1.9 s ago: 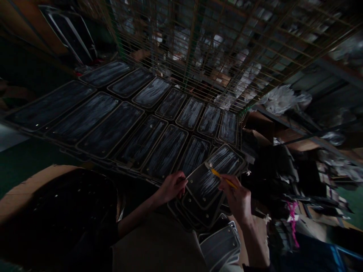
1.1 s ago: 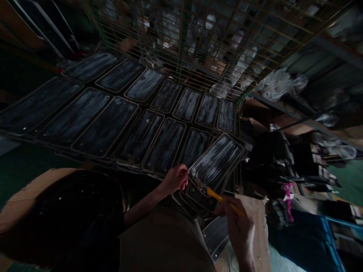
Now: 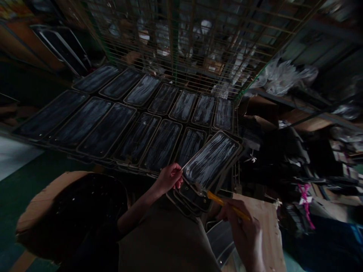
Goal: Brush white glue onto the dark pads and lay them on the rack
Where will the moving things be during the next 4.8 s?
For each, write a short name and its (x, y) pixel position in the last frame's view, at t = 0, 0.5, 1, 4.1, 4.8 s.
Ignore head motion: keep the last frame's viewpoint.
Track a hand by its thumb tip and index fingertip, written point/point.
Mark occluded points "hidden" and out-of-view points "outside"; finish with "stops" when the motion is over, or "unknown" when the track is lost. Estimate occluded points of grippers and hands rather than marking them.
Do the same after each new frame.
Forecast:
yellow-handled glue brush: (220, 201) (236, 155) (237, 146) (223, 163) hidden
dark rectangular pad: (211, 161) (212, 163) (210, 165) (162, 96) (162, 96)
dark rectangular pad: hidden hidden hidden (198, 163) (208, 171)
left hand: (185, 171)/(182, 173) (189, 173)/(185, 172) (191, 173)/(187, 172) (183, 147)/(181, 149) (208, 151)/(210, 147)
right hand: (227, 207)/(224, 199) (241, 160)/(239, 155) (238, 150)/(236, 146) (212, 175)/(213, 167) unknown

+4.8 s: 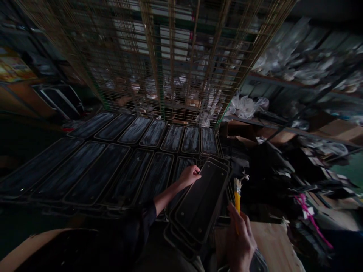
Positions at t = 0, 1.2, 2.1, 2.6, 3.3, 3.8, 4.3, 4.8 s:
yellow-handled glue brush: hidden (223, 186) (219, 209) (217, 186) (211, 194) (209, 185) (212, 183) (208, 243)
left hand: (200, 177)/(200, 173) (182, 221)/(175, 220) (183, 216)/(179, 219) (182, 214)/(179, 218) stops

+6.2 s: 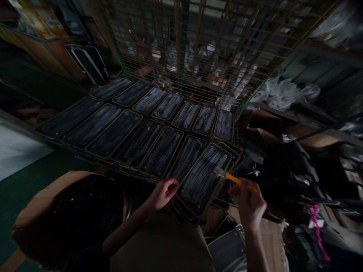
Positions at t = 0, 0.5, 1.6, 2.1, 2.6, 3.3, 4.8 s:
yellow-handled glue brush: (235, 180) (232, 159) hidden hidden hidden (99, 142) (80, 137)
dark rectangular pad: (204, 178) (203, 179) (169, 136) (141, 143) (141, 138) stops
left hand: (181, 186)/(179, 189) (179, 187)/(178, 189) (132, 130)/(142, 128) (109, 151)/(110, 153) (93, 154)/(95, 161) (86, 149)/(95, 156) (87, 148)/(94, 155)
right hand: (244, 184)/(240, 181) (237, 164)/(235, 161) unknown

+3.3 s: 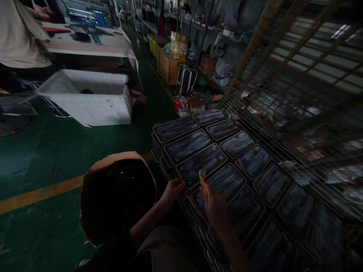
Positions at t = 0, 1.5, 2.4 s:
yellow-handled glue brush: (204, 185) (194, 172) (211, 185)
right hand: (203, 188)/(201, 182) (203, 172)/(198, 170) (219, 189)/(212, 185)

